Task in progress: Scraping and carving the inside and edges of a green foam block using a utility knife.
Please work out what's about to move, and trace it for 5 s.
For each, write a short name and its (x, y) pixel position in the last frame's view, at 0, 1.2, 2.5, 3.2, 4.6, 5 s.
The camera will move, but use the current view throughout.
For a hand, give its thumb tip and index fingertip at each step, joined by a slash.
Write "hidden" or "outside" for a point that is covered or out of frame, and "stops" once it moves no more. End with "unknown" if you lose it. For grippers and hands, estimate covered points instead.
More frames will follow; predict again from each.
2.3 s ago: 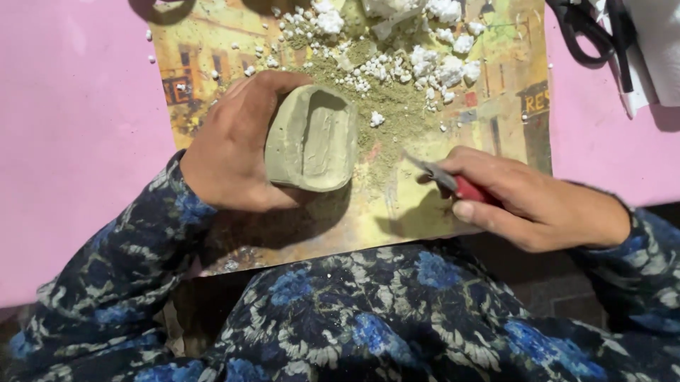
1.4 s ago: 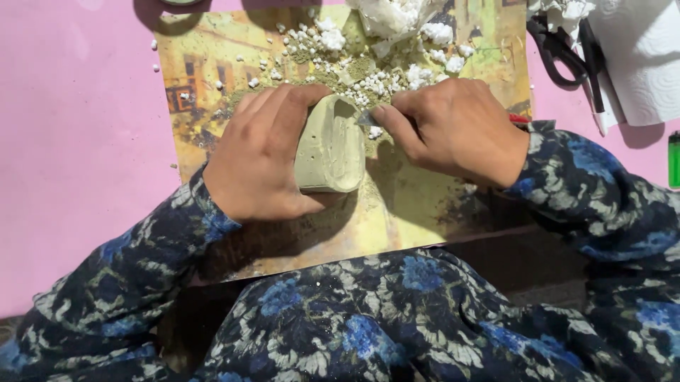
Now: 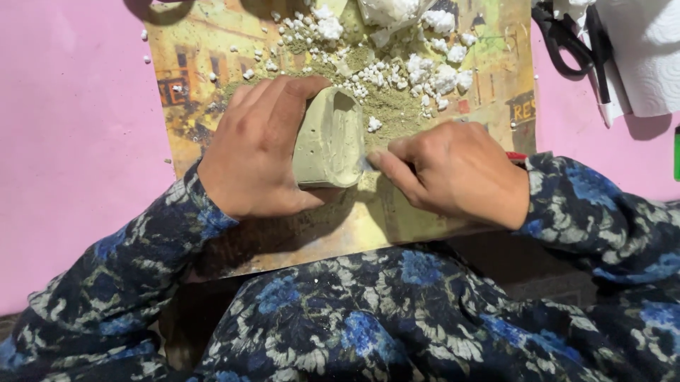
red utility knife: (446, 160) (450, 125) (452, 146) (451, 143) (453, 119) (452, 136)
left hand: (342, 192)/(321, 81) (337, 196)/(326, 86) (351, 204)/(326, 86) (340, 206)/(327, 86) (343, 203)/(329, 89) (337, 197)/(326, 87)
right hand: (375, 161)/(406, 173) (374, 109)/(394, 119) (377, 138)/(400, 150) (376, 136)/(405, 152) (377, 105)/(407, 119) (378, 140)/(401, 153)

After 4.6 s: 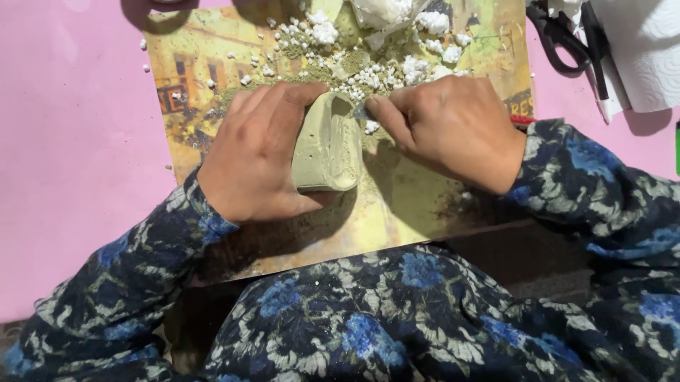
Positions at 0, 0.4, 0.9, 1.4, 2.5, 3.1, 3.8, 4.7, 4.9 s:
pale green carved block: (326, 142) (326, 141) (284, 108) (289, 111) (302, 142) (305, 144) (308, 143) (303, 131) (311, 133)
red utility knife: (446, 116) (447, 133) (446, 128) (421, 125) (471, 101) (474, 112) (473, 118) (466, 146) (460, 137)
left hand: (340, 201)/(322, 88) (334, 196)/(320, 87) (295, 169)/(271, 57) (303, 169)/(276, 54) (304, 192)/(303, 85) (306, 194)/(309, 90) (315, 193)/(311, 89) (345, 153)/(273, 93) (320, 140)/(302, 112)
right hand: (371, 104)/(401, 117) (373, 138)/(397, 151) (387, 96)/(429, 140) (357, 106)/(392, 144) (353, 109)/(405, 108) (355, 114)/(406, 117) (355, 112)/(407, 117) (368, 139)/(414, 157) (362, 128)/(402, 141)

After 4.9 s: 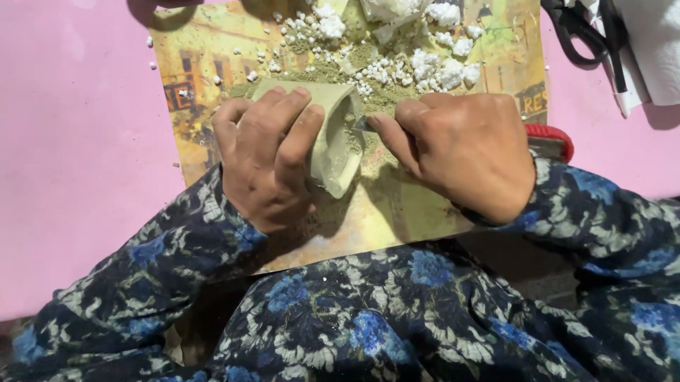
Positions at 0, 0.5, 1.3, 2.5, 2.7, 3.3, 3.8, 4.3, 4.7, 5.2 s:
pale green carved block: (322, 129) (325, 129) (325, 123) (324, 120) (319, 117) (315, 146) (303, 116) (299, 112) stops
red utility knife: (473, 134) (469, 145) (443, 173) (446, 236) (446, 211) (435, 199) (365, 135) (346, 146) (351, 127) (350, 137)
left hand: (330, 136)/(314, 108) (331, 168)/(305, 97) (318, 130)/(314, 105) (310, 134)/(319, 111) (299, 119)/(285, 77) (318, 197)/(307, 96) (304, 145)/(310, 105) (305, 136)/(301, 102) (307, 143)/(299, 95) (302, 137)/(295, 97)
right hand: (372, 125)/(413, 138) (375, 133)/(418, 141) (377, 142)/(426, 175) (371, 163)/(398, 208) (395, 132)/(406, 179) (389, 110)/(346, 139) (377, 131)/(401, 150) (351, 137)/(382, 162) (355, 125)/(379, 159) (361, 124)/(392, 164)

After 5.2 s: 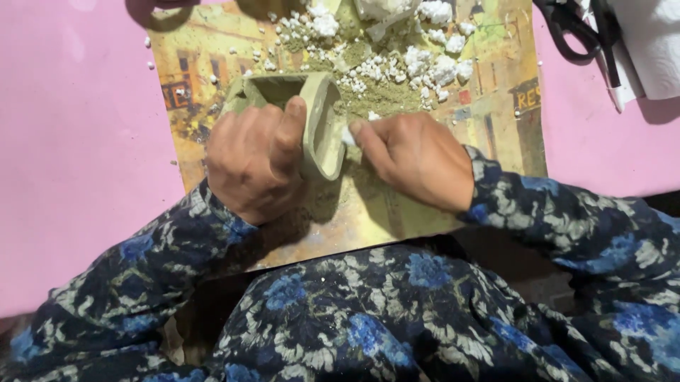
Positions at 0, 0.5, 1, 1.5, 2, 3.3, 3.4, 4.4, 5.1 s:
red utility knife: (348, 136) (346, 146) (347, 155) (343, 148) (346, 151) (346, 155) (344, 145) (344, 157) (347, 143)
left hand: (301, 137)/(292, 98) (289, 135)/(291, 96) (299, 137)/(296, 101) (289, 131)/(291, 95) (313, 130)/(300, 94) (289, 128)/(293, 94) (298, 131)/(296, 91) (295, 134)/(296, 97) (305, 131)/(298, 93)
right hand: (359, 123)/(392, 162) (354, 133)/(387, 165) (351, 146)/(383, 179) (352, 139)/(374, 169) (356, 137)/(382, 172) (355, 136)/(389, 172) (351, 139)/(381, 169) (351, 142)/(383, 171) (355, 130)/(388, 164)

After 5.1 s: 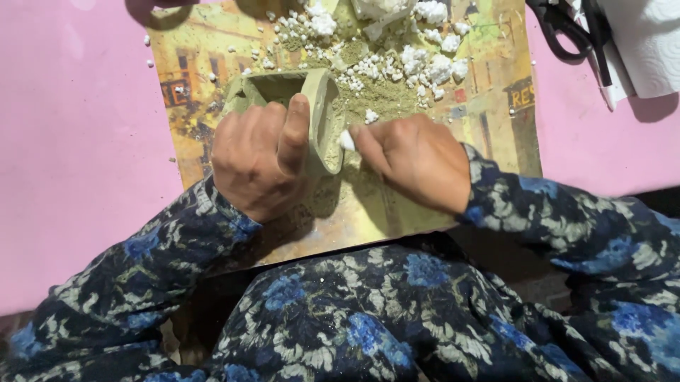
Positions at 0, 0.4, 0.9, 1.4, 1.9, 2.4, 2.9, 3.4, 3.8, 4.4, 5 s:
pale green carved block: (292, 108) (292, 108) (293, 108) (292, 111) (291, 109) (292, 111) (291, 107) (290, 108) (290, 111) (291, 106) (304, 39)
red utility knife: (346, 141) (346, 165) (346, 166) (347, 164) (346, 148) (352, 117) (346, 153) (346, 151) (345, 161) (348, 131) (397, 117)
left hand: (305, 128)/(298, 90) (301, 133)/(302, 96) (302, 132)/(303, 102) (305, 139)/(306, 99) (305, 135)/(302, 96) (303, 137)/(303, 99) (301, 132)/(297, 98) (296, 131)/(296, 98) (299, 131)/(302, 96) (302, 129)/(302, 89) (314, 125)/(334, 139)
right hand: (355, 128)/(387, 162) (346, 151)/(379, 181) (349, 153)/(380, 184) (354, 147)/(386, 180) (351, 127)/(381, 163) (358, 118)/(385, 148) (351, 137)/(382, 168) (350, 144)/(378, 173) (354, 148)/(389, 180) (354, 119)/(381, 149) (401, 119)/(417, 138)

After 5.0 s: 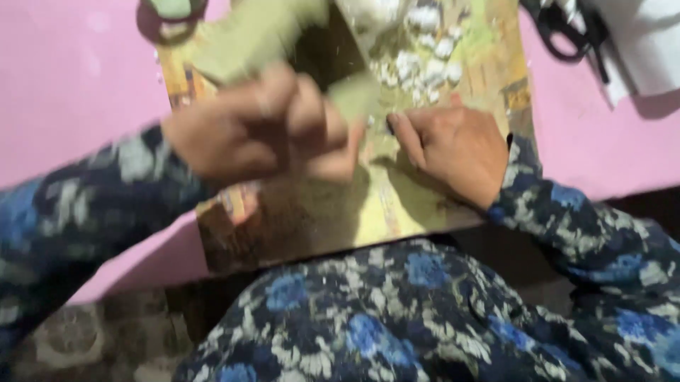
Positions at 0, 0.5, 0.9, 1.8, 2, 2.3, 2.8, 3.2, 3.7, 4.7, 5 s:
pale green carved block: (292, 53) (314, 140) (312, 148) (296, 146) (291, 147) (299, 149) (313, 149) (322, 151) (325, 151) stops
red utility knife: (387, 124) (403, 120) (386, 115) (403, 133) (403, 134) (393, 138) (472, 109) (477, 117) (474, 113) (477, 128) (475, 131)
left hand: (305, 132)/(324, 144) (316, 184)/(293, 97) (323, 199)/(290, 108) (272, 172)/(302, 100) (247, 134)/(298, 98) (311, 204)/(293, 102) (318, 199)/(317, 101) (322, 201)/(323, 103) (325, 203)/(327, 105) stops
right hand: (389, 126)/(407, 144) (382, 141)/(438, 139) (391, 117)/(427, 137) (405, 130)/(435, 152) (408, 126)/(437, 151) (399, 134)/(423, 152) (365, 132)/(407, 127) (365, 127)/(409, 126) (362, 126)/(408, 125) (368, 130)/(405, 132) (370, 131)/(411, 138)

